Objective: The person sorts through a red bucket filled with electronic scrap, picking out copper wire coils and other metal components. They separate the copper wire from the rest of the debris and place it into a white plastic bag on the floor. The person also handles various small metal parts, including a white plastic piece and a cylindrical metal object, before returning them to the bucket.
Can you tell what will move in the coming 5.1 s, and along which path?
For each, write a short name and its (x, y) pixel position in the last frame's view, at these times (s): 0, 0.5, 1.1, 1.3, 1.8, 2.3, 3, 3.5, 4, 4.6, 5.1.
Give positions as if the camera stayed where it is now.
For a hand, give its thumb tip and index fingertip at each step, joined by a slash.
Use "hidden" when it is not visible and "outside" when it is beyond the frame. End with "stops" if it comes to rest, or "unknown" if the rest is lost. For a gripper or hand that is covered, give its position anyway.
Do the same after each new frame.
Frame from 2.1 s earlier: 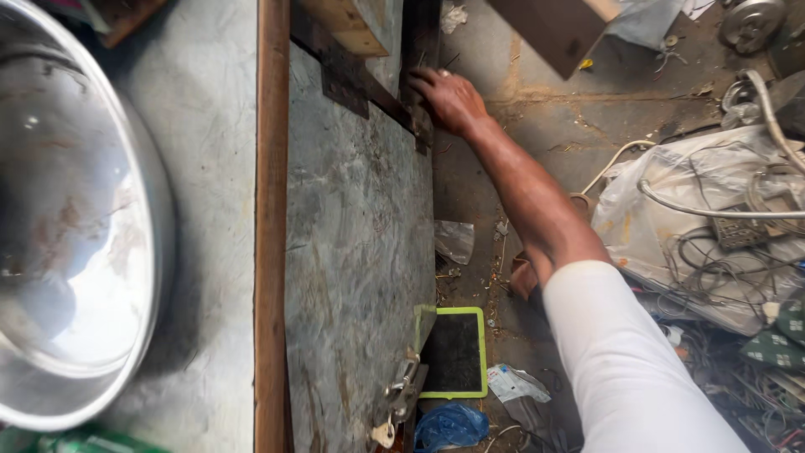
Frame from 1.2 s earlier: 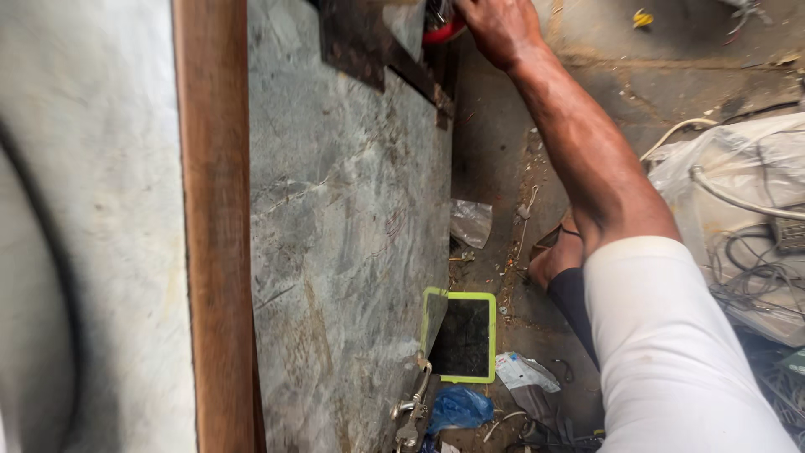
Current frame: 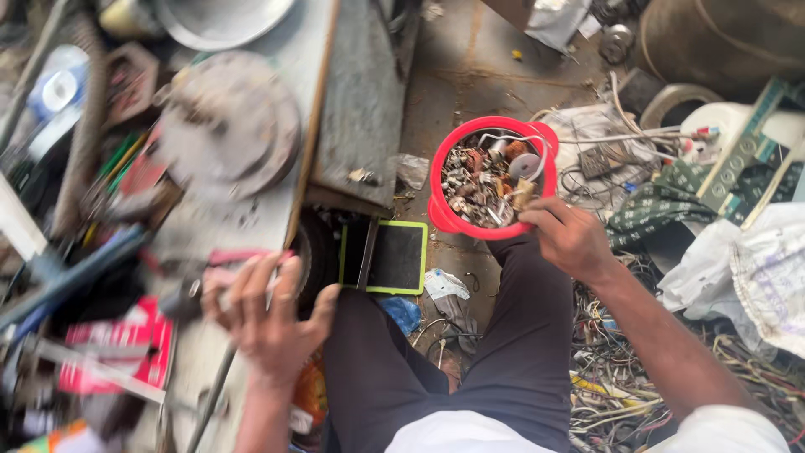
red-rimmed scrap bucket: (493, 177) (386, 389) outside outside (195, 447) (205, 450) outside (217, 445) stops
copper wire bundle: (473, 161) (473, 161) (473, 161) (473, 161) (473, 161) (473, 161) (473, 161) (473, 161) (473, 161) (473, 161) outside
left hand: (334, 289)/(296, 270) outside outside outside outside outside outside outside outside outside outside
right hand: (540, 225)/(529, 216) outside outside outside outside outside outside outside outside outside outside

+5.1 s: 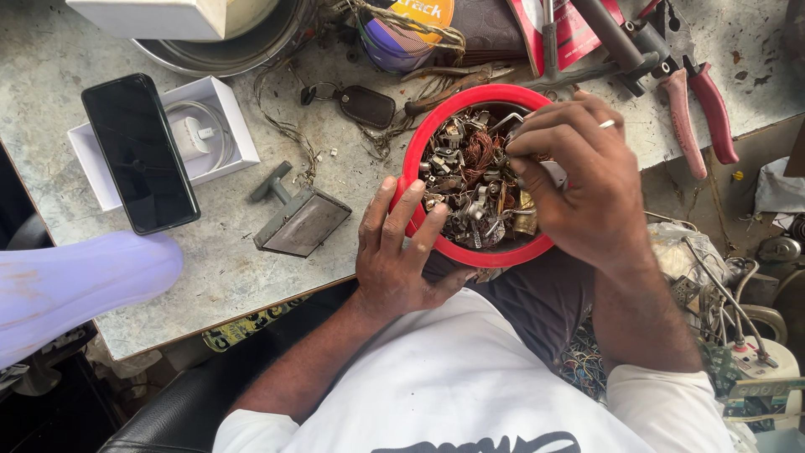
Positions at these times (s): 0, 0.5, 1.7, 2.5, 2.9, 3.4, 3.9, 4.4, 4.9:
red-rimmed scrap bucket: (484, 176) (482, 178) (485, 170) (503, 172) stops
copper wire bundle: (482, 155) (484, 159) (501, 155) (530, 167) (520, 163) (502, 167) (505, 163) (502, 173) (626, 175)
left hand: (473, 270)/(440, 208) (470, 270)/(433, 205) (464, 268)/(420, 203) (494, 198)/(482, 144) (496, 201)/(476, 152) (488, 198)/(487, 150) (487, 196)/(486, 149) (482, 200)/(475, 145) (548, 270)/(552, 155)
right hand: (509, 160)/(513, 152) (468, 188)/(488, 147) (516, 169)/(532, 139) (577, 183)/(595, 137) (547, 181)/(572, 134) (531, 178)/(542, 150) (526, 179)/(543, 170) (516, 203)/(546, 161) (686, 206)/(640, 156)

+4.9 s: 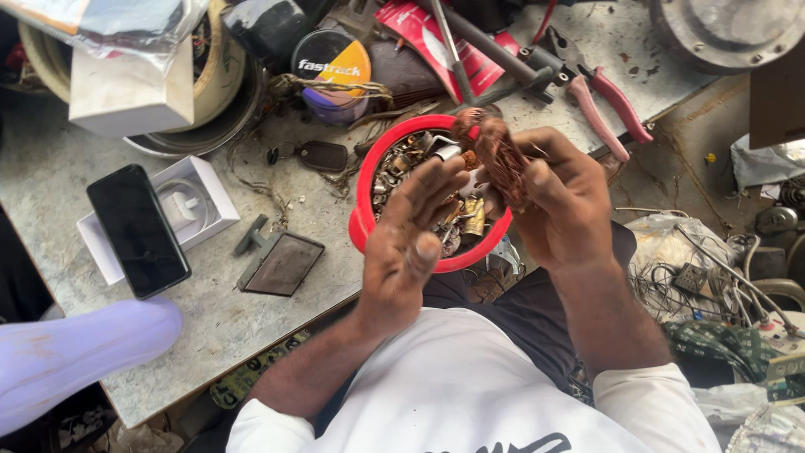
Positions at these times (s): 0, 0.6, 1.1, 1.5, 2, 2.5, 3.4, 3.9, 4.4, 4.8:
copper wire bundle: (501, 161) (547, 279) (564, 240) (634, 204) (667, 173) (653, 157) (657, 148) (612, 128) hidden hidden
wooden cabinet door with grey face: hidden hidden (601, 129) (702, 207) stops
white plastic bag: hidden hidden hidden (593, 92) (593, 92) (581, 74) (575, 89) (616, 89) (626, 77) (656, 77)
left hand: (430, 246)/(436, 160) (546, 279)/(558, 271) (574, 254)/(568, 226) (653, 224)/(635, 194) (628, 99)/(589, 81) (643, 86)/(632, 67) (609, 29)/(597, 13) (650, 35)/(659, 10) (611, 84)/(593, 75) (676, 104)/(684, 91)
right hand: (546, 172)/(512, 144) (639, 166)/(670, 144) (589, 175)/(606, 155) (673, 234)/(669, 224) (676, 157)/(659, 159) (668, 143)/(649, 149) (667, 136)/(648, 141) (641, 122)/(627, 119) (675, 58)/(660, 59) (673, 75)/(657, 76)

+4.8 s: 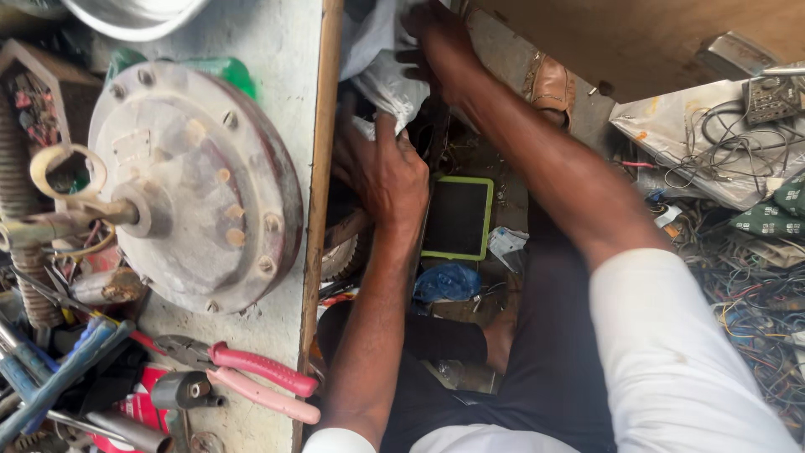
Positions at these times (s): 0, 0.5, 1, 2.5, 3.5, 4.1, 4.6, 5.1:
white plastic bag: (384, 69) (403, 119) (398, 113) (394, 138) (389, 121) (388, 126) (409, 76) (362, 174)
left hand: (401, 131)/(389, 116) (383, 157)/(385, 147) (388, 174)/(385, 167) (396, 187)/(396, 175) (392, 184)/(389, 173) (402, 188)/(398, 178) (512, 373)/(522, 335) outside
right hand: (407, 13)/(405, 18) (352, 106)/(361, 94) (379, 78)/(393, 75) (339, 96)/(349, 80) (399, 85)/(398, 75) (384, 70)/(390, 71) (348, 129)/(343, 120) (519, 260)/(524, 239)

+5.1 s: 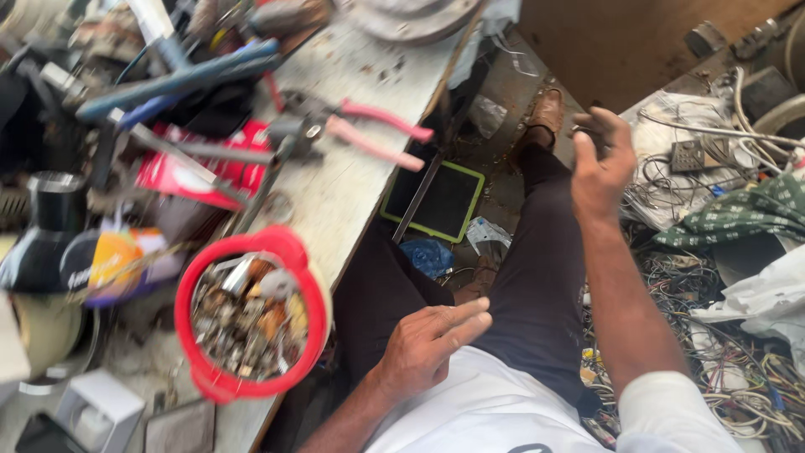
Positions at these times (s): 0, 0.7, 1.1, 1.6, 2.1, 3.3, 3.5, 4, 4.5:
brass cylinder: (297, 315) (297, 315) (297, 315) (291, 311) (269, 332) (170, 409) (156, 431) hidden hidden
bent white wire piece: (262, 258) (262, 258) (262, 258) (262, 258) (262, 258) (205, 295) (186, 334) (208, 366) (239, 366)
left hand: (454, 336)/(489, 319) (269, 424)/(254, 423) (273, 412)/(259, 414) (274, 407)/(262, 408) (283, 382)/(236, 370) (199, 381)/(169, 368) (171, 393)/(173, 377) outside/(250, 422) (299, 416)/(275, 412)
right hand: (578, 135)/(590, 111) (334, 304)/(315, 312) (311, 319)/(294, 298) (301, 312)/(304, 298) (277, 318)/(282, 314) (226, 287)/(218, 285) (216, 314)/(202, 310) (221, 352)/(206, 344) (251, 351)/(236, 346)

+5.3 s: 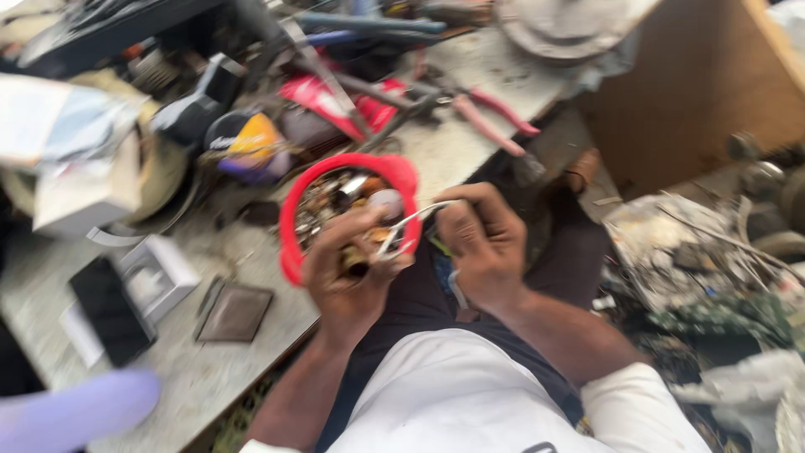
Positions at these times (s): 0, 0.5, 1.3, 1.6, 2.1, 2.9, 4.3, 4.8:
bent white wire piece: (418, 214) (419, 212) (455, 260) (454, 248) (421, 305) (381, 276) (376, 288) (385, 294)
left hand: (399, 265)/(370, 226) (412, 253)/(393, 220) (464, 307)/(446, 259) (463, 305)/(443, 258) (413, 277)/(405, 271) (353, 260)/(366, 256) (369, 288)/(376, 272) (376, 286)/(378, 308)
right hand: (453, 210)/(441, 207) (466, 194)/(429, 199) (523, 201)/(467, 228) (512, 157)/(465, 205) (411, 268)/(382, 264) (425, 361)/(396, 314) (445, 332)/(409, 329) (458, 357)/(401, 291)

